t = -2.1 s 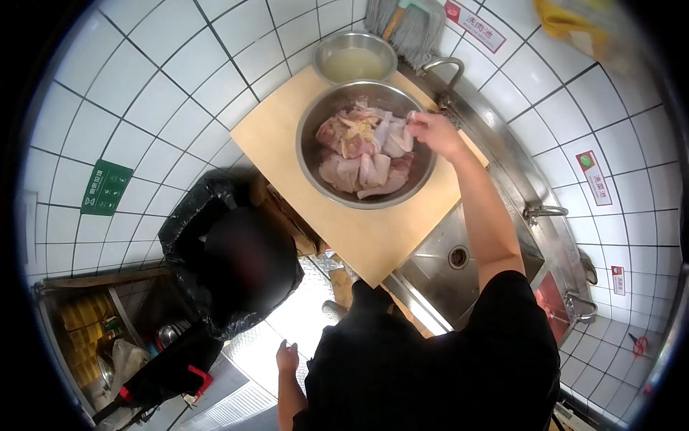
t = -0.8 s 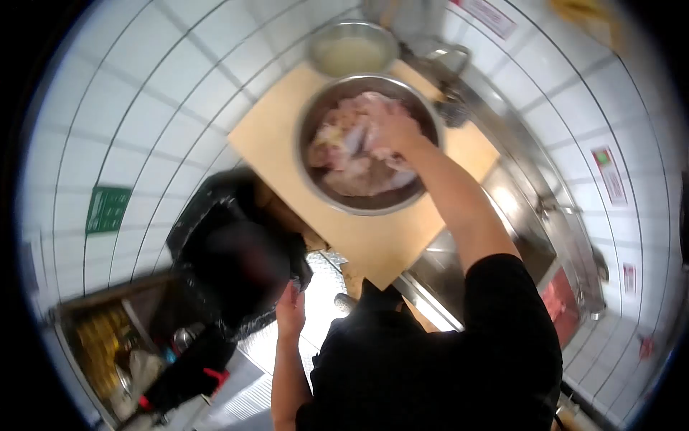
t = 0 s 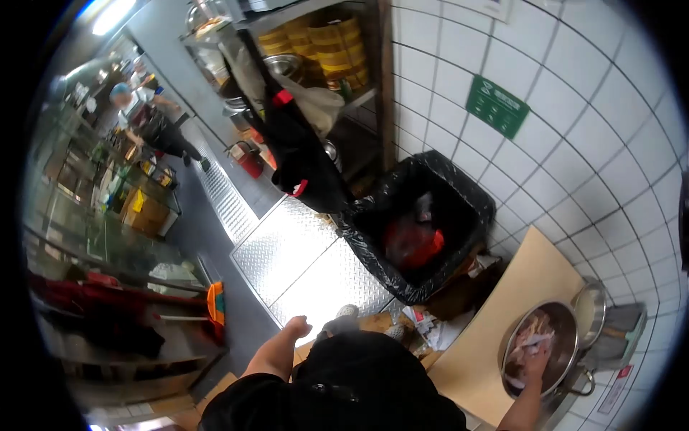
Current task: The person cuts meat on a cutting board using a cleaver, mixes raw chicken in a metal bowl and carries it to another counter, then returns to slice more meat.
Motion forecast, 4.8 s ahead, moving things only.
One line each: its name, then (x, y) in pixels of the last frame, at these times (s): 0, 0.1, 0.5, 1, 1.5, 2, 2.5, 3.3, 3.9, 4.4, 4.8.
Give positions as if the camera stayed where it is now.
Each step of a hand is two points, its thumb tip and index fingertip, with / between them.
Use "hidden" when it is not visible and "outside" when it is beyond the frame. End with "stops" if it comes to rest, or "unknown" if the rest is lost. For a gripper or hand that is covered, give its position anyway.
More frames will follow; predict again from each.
left hand: (311, 325)/(305, 318) (315, 322)/(310, 314) (308, 301)/(303, 298) (259, 282)/(258, 282) (255, 307)/(255, 310) (247, 300)/(246, 302) (235, 298)/(233, 291) (223, 262)/(224, 261) (201, 251)/(201, 252) (218, 238)/(222, 235) (226, 269)/(228, 268)
right hand: (525, 351)/(546, 340) (527, 349)/(545, 337) (554, 347)/(566, 344) (419, 235)/(439, 216) (230, 215)/(229, 203) (193, 183)/(192, 170) (213, 158)/(217, 148) (233, 174)/(237, 165) (273, 284)/(285, 288) (294, 332)/(294, 335) (296, 348)/(297, 348)

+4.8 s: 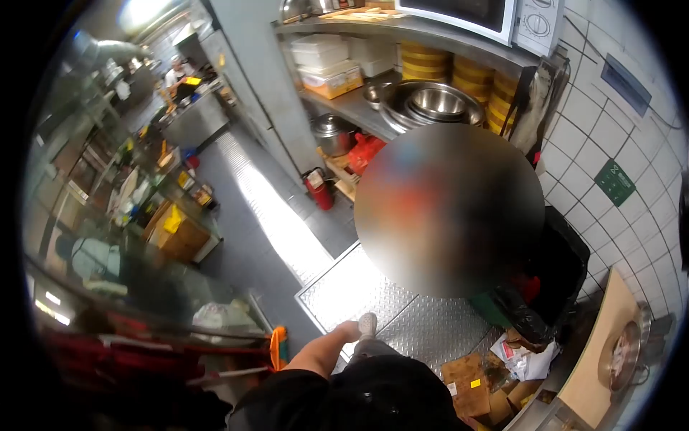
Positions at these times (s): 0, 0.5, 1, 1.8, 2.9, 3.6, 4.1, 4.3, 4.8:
large steel mixing bowl: (621, 356) (621, 356) (621, 356) (625, 354) (594, 377) (542, 342) (331, 330) (255, 294) (182, 221)
raw chicken pieces: (621, 354) (621, 354) (621, 354) (621, 354) (590, 377) (538, 340) (333, 334) (256, 297) (179, 217)
left hand: (361, 333)/(357, 330) (398, 375)/(397, 373) (474, 335)/(471, 322) (625, 338)/(620, 337) (590, 369)/(590, 368) (508, 355)/(509, 352) (251, 355)/(257, 352) (200, 328)/(204, 325) (151, 251)/(153, 249)
right hand: (460, 404)/(458, 404) (482, 414)/(482, 411) (518, 423)/(523, 423) outside (610, 393)/(604, 395) (592, 340)/(588, 351) (409, 298)/(417, 310) (299, 248)/(309, 257) (199, 181)/(211, 183)

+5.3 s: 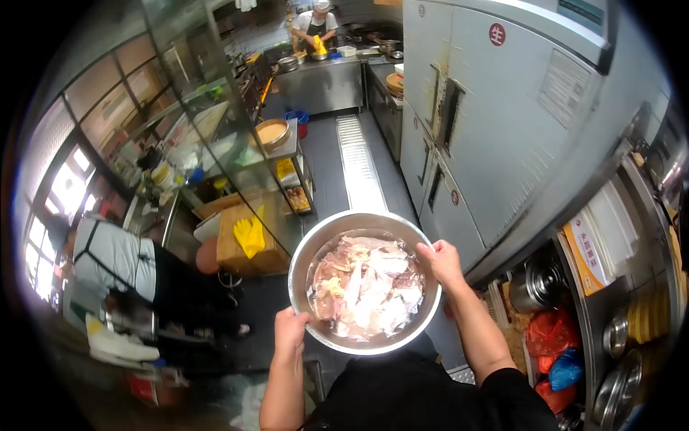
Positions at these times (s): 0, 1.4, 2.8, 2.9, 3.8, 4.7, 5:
large steel mixing bowl: (365, 282) (335, 78) (337, 53) (337, 53) (339, 53) (346, 51) (349, 51)
raw chicken pieces: (366, 287) (336, 74) (337, 51) (337, 51) (340, 53) (347, 51) (349, 50)
white plastic tub of ginger slices: (347, 51) (347, 51) (347, 51) (347, 51) (346, 53) (368, 51) (368, 51)
left hand: (310, 317)/(313, 307) (314, 78)/(315, 78) (324, 55)/(325, 55) (326, 55)/(326, 56) (331, 55)/(330, 56) (338, 53)/(337, 54) (340, 52)/(339, 53)
right hand: (418, 245)/(430, 255) (355, 64)/(360, 67) (348, 46)/(352, 47) (347, 46)/(351, 48) (351, 53)/(353, 56) (372, 51)/(375, 52) (369, 57)/(372, 54)

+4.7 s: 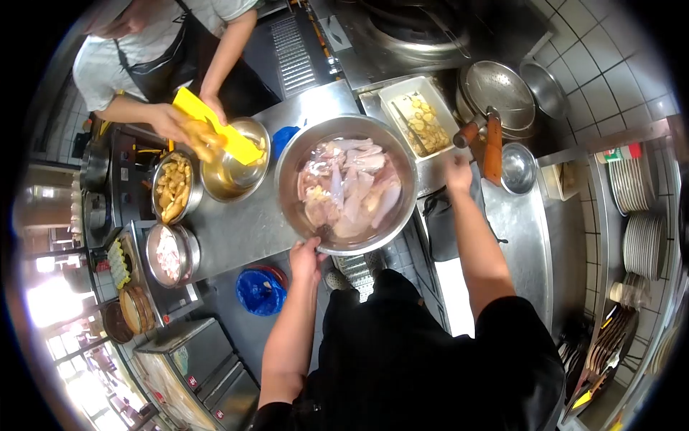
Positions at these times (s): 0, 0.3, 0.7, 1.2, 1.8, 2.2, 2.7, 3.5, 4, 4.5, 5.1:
large steel mixing bowl: (346, 184) (353, 167) (353, 164) (348, 163) (348, 163) (348, 163) hidden hidden hidden hidden hidden
raw chicken pieces: (349, 187) (353, 171) (347, 171) (351, 175) (351, 175) (351, 175) hidden hidden hidden hidden hidden
left hand: (317, 237)/(315, 234) (321, 215)/(318, 212) (309, 213)/(319, 207) (290, 277)/(290, 276) (417, 362)/(415, 354) outside outside (436, 399)/(441, 392) (442, 422)/(444, 417) outside outside
right hand: (446, 156)/(456, 157) (440, 228)/(454, 207) (456, 264)/(478, 247) (387, 383)/(403, 386) (371, 402)/(378, 404) (397, 415)/(401, 414) (362, 412)/(357, 411) (352, 424)/(347, 421) outside outside outside

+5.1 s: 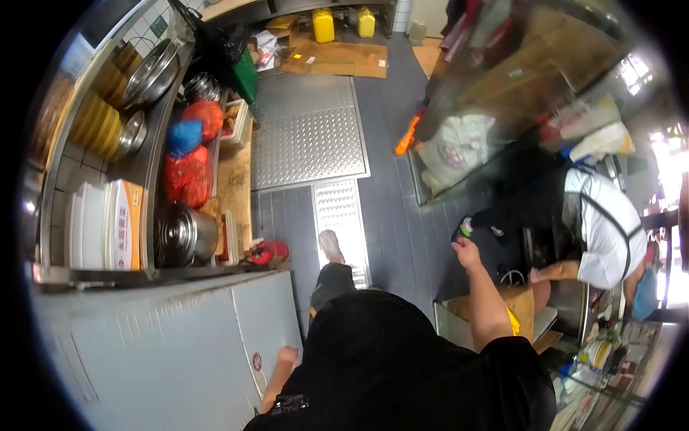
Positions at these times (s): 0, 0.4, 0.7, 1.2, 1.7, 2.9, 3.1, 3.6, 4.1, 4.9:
left hand: (297, 352)/(296, 355) (270, 191)/(265, 196) (277, 97)/(275, 101) (291, 119)/(287, 122) (303, 26)/(300, 29) outside outside outside outside outside
right hand: (452, 245)/(458, 242) (419, 239)/(426, 240) (407, 202)/(412, 210) (406, 34)/(411, 37) (401, 76)/(403, 79) outside outside outside outside outside

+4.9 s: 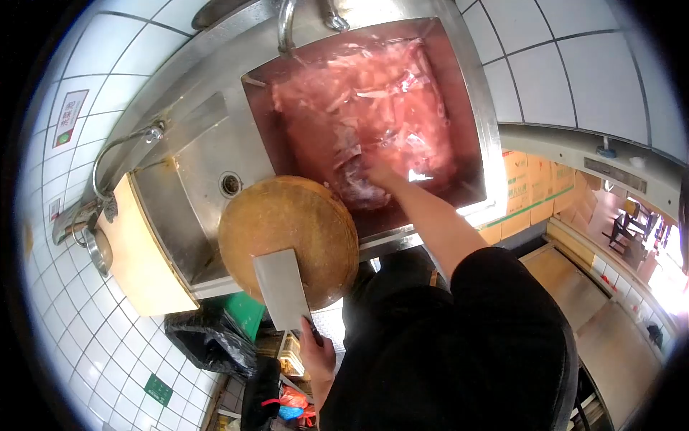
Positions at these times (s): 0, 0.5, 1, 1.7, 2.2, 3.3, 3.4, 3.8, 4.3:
steel cleaver: (282, 290) (281, 294) (278, 298) (244, 332) (238, 328) (235, 338) (235, 338) (230, 336) (243, 335)
rack of raw pork ribs: (361, 178) (434, 134) (396, 156) (241, 266) (242, 241) (254, 223) (253, 222) (253, 224) (285, 253)
left hand: (321, 339)/(301, 318) (320, 340)/(299, 319) (307, 344)/(291, 324) (287, 360)/(269, 350) (284, 359)/(264, 349) (281, 369)/(260, 359) (280, 369)/(259, 358) (276, 367)/(256, 356) (277, 377)/(255, 359)
right hand: (359, 174)/(359, 169) (457, 128)/(453, 118) (461, 130)/(457, 122) (226, 228)/(218, 208) (248, 213)/(247, 181) (264, 170)/(273, 156) (262, 172)/(270, 155) (254, 243)/(267, 227) (308, 279)/(319, 259)

